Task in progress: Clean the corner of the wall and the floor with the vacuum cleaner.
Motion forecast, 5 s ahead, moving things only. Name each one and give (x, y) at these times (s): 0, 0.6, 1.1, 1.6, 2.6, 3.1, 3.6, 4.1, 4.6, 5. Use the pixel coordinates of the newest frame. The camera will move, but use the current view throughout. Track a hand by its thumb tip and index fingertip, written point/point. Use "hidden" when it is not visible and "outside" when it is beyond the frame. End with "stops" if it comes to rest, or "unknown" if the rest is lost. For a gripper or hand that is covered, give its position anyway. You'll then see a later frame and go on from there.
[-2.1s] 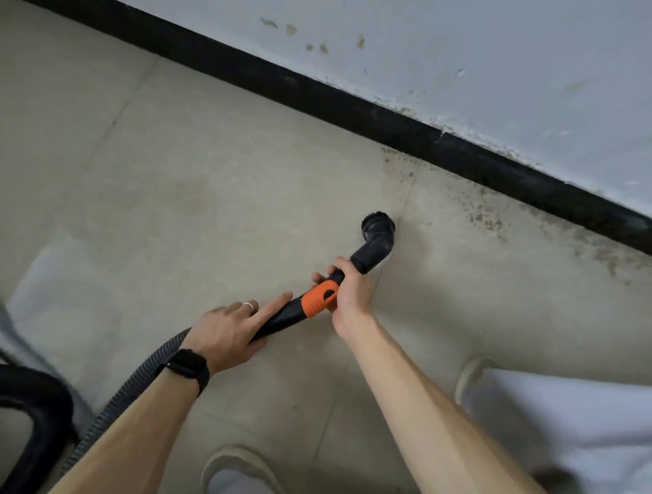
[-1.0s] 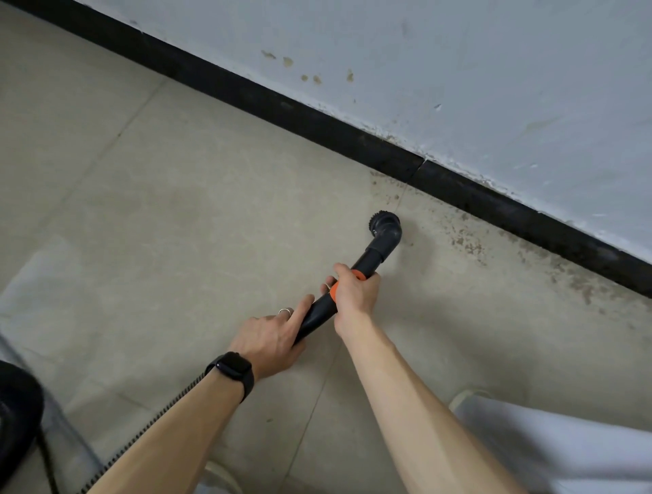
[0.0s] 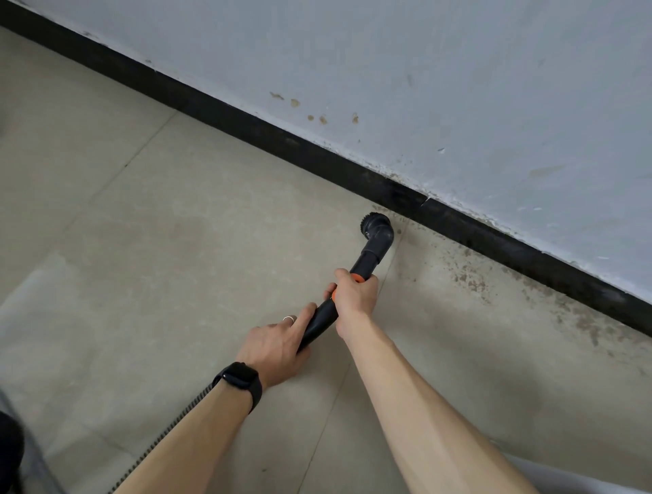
black vacuum hose wand with orange collar and brush nozzle: (348, 286) (325, 257) (298, 261) (302, 343) (375, 369) (358, 398) (362, 350) (373, 307) (382, 279) (357, 264)
left hand: (307, 338)/(312, 301) (283, 298)/(290, 262) (260, 306)/(277, 265) (251, 375)/(268, 343) (330, 420)/(333, 385) (302, 440)/(315, 401) (319, 397)/(324, 361) (324, 367)/(319, 339) (319, 340)/(319, 312) (295, 326)/(288, 309)
right hand: (340, 276)/(350, 278) (323, 245)/(330, 248) (298, 236)/(310, 240) (317, 312)/(326, 319) (376, 336)/(383, 344) (366, 369)/(376, 371) (369, 318)/(375, 323) (357, 294)/(366, 304) (365, 269)/(374, 278) (339, 258)/(348, 265)

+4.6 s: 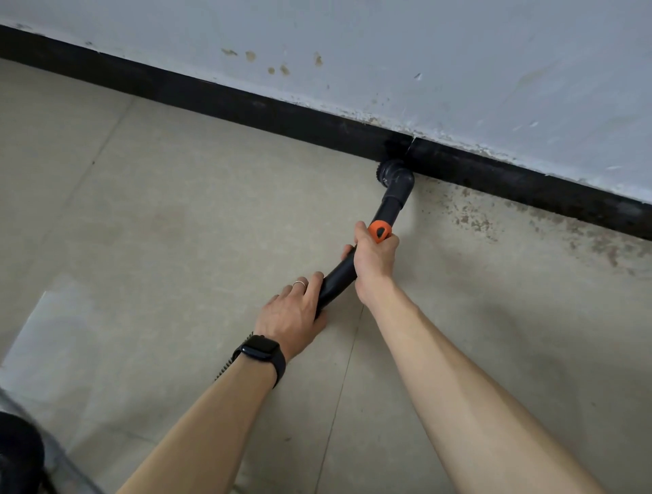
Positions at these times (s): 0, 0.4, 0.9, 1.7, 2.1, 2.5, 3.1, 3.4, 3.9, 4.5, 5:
black vacuum hose wand with orange collar and brush nozzle: (378, 233) (350, 222) (308, 211) (374, 358) (382, 344) (372, 393) (418, 318) (409, 290) (410, 248) (363, 230) (424, 318)
left hand: (322, 306)/(318, 279) (295, 296)/(285, 281) (257, 287)/(242, 271) (288, 406)/(289, 378) (317, 417)/(310, 383) (305, 462)/(297, 416) (352, 391)/(344, 364) (354, 370)/(343, 343) (356, 317)/(346, 305) (315, 311)/(305, 284) (352, 377)/(363, 338)
right hand: (359, 226)/(370, 234) (329, 219)/(341, 225) (282, 209)/(298, 213) (358, 339)/(372, 350) (389, 313)/(391, 319) (385, 368)/(386, 373) (408, 292)/(406, 309) (393, 269)/(392, 286) (396, 232)/(396, 250) (347, 216)/(348, 232) (408, 295)/(417, 306)

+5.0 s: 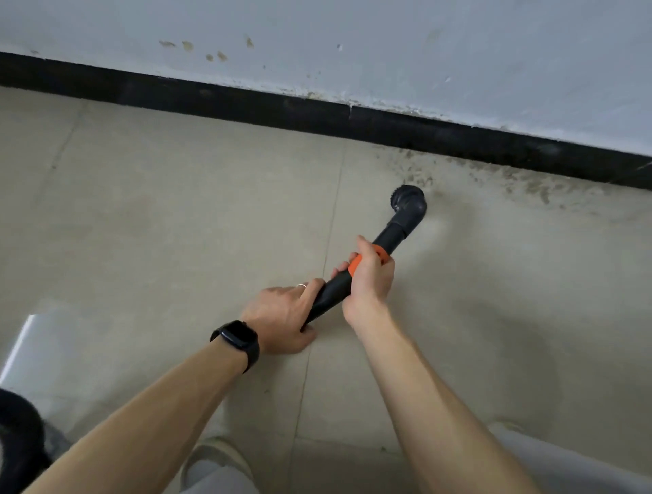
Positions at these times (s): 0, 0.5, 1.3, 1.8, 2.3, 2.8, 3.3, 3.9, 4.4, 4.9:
black vacuum hose wand with orange collar and brush nozzle: (369, 260) (390, 286) (377, 240) (372, 216) (367, 195) (324, 190) (301, 220) (381, 287) (395, 266) (385, 241)
left hand: (311, 319)/(317, 285) (330, 343)/(339, 307) (338, 304)/(335, 277) (333, 282)/(329, 259) (327, 264)/(324, 242) (283, 257)/(280, 236) (271, 276)/(266, 253) (312, 320)/(324, 294) (338, 310)/(341, 287) (338, 299)/(335, 273)
right hand: (352, 242)/(362, 251) (373, 269)/(379, 279) (354, 236)/(365, 238) (353, 221)/(358, 219) (347, 202)/(352, 202) (304, 196)/(310, 196) (282, 203)/(289, 207) (372, 271)/(374, 275) (383, 254)/(385, 257) (369, 233)/(373, 236)

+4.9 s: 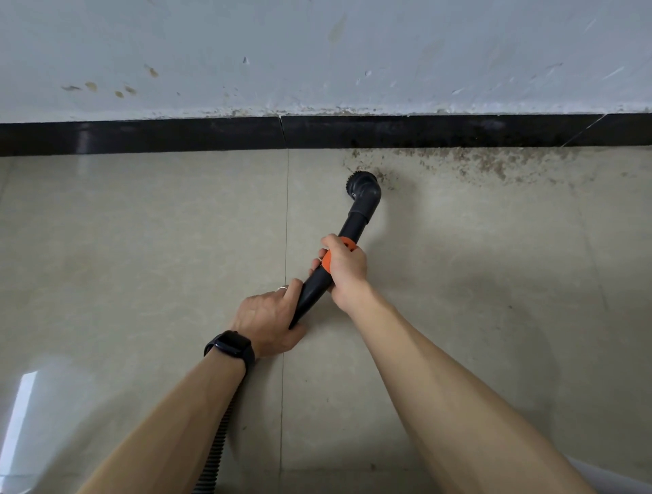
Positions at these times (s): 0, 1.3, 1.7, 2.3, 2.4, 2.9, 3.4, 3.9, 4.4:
black vacuum hose wand with orange collar and brush nozzle: (339, 252) (320, 205) (310, 226) (370, 253) (371, 248) (357, 232) (356, 209) (327, 204) (301, 243)
left hand: (300, 321)/(293, 294) (280, 274)/(273, 257) (266, 293)/(262, 274) (315, 313)/(315, 286) (316, 311)/(316, 282) (312, 302)/(309, 272) (312, 275)/(307, 246) (286, 271)/(281, 246) (261, 317)/(255, 287)
right hand: (321, 247)/(326, 248) (304, 206)/(308, 211) (291, 224)/(298, 227) (354, 245)/(363, 252) (354, 241)/(363, 247) (339, 228)/(349, 230) (340, 209)/(344, 211) (311, 204)/(316, 207) (286, 239)/(294, 246)

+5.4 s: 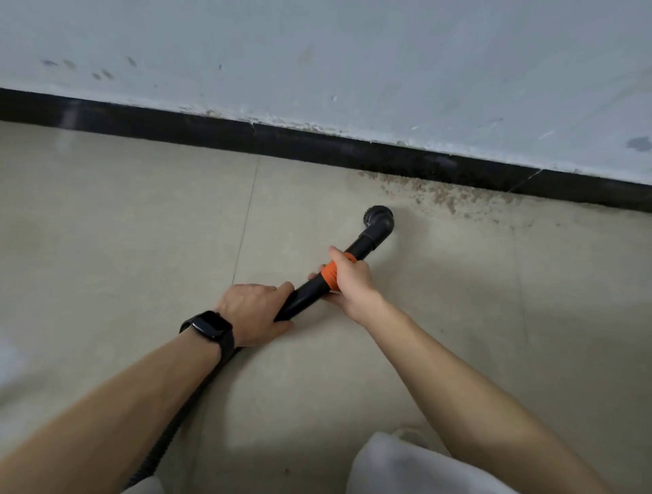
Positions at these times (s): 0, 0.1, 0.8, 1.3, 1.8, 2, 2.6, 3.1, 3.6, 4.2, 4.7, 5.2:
black vacuum hose wand with orange collar and brush nozzle: (335, 272) (332, 267) (333, 237) (310, 224) (280, 226) (331, 238) (378, 270) (364, 234) (372, 204) (365, 202) (376, 193) (436, 235)
left hand: (295, 316)/(284, 293) (296, 312)/(285, 291) (292, 284)/(294, 257) (270, 265)/(266, 244) (247, 275)/(244, 248) (287, 289)/(299, 238) (326, 316)/(343, 269) (321, 289)/(332, 243) (328, 265)/(334, 238) (299, 265)/(301, 247) (302, 268)/(302, 242) (343, 301)/(361, 261)
right hand: (328, 251)/(333, 262) (324, 248)/(331, 258) (325, 223)/(331, 235) (303, 207)/(313, 220) (272, 206)/(288, 220) (325, 215)/(338, 235) (358, 263)/(371, 274) (341, 230)/(360, 242) (354, 205)/(357, 223) (346, 204)/(354, 218) (353, 198)/(356, 206) (422, 231)/(417, 249)

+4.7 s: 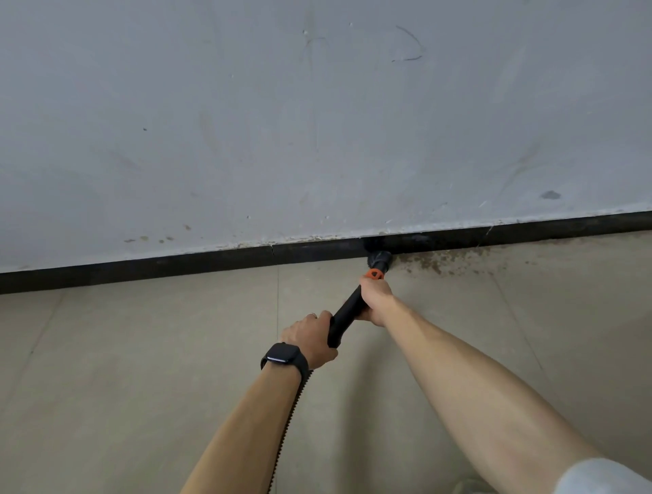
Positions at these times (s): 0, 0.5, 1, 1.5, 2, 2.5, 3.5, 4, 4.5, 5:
black vacuum hose wand with orange collar and brush nozzle: (373, 275) (425, 296) (385, 290) (380, 273) (279, 286) (367, 281) (402, 278) (392, 278) (396, 277) (421, 296)
left hand: (334, 345)/(328, 325) (371, 364)/(377, 328) (330, 337)/(342, 324) (340, 332)/(348, 312) (260, 368)/(256, 339) (333, 353)/(336, 324) (351, 324)/(367, 304) (342, 318)/(360, 297) (346, 321)/(362, 299) (359, 334)/(380, 315)
right hand: (357, 282)/(361, 287) (415, 294)/(417, 310) (369, 288)/(374, 300) (356, 291)/(364, 294) (255, 315)/(273, 307) (343, 303)/(360, 298) (374, 293)/(381, 295) (364, 294)/(369, 295) (366, 290)/(379, 293) (390, 309)/(403, 311)

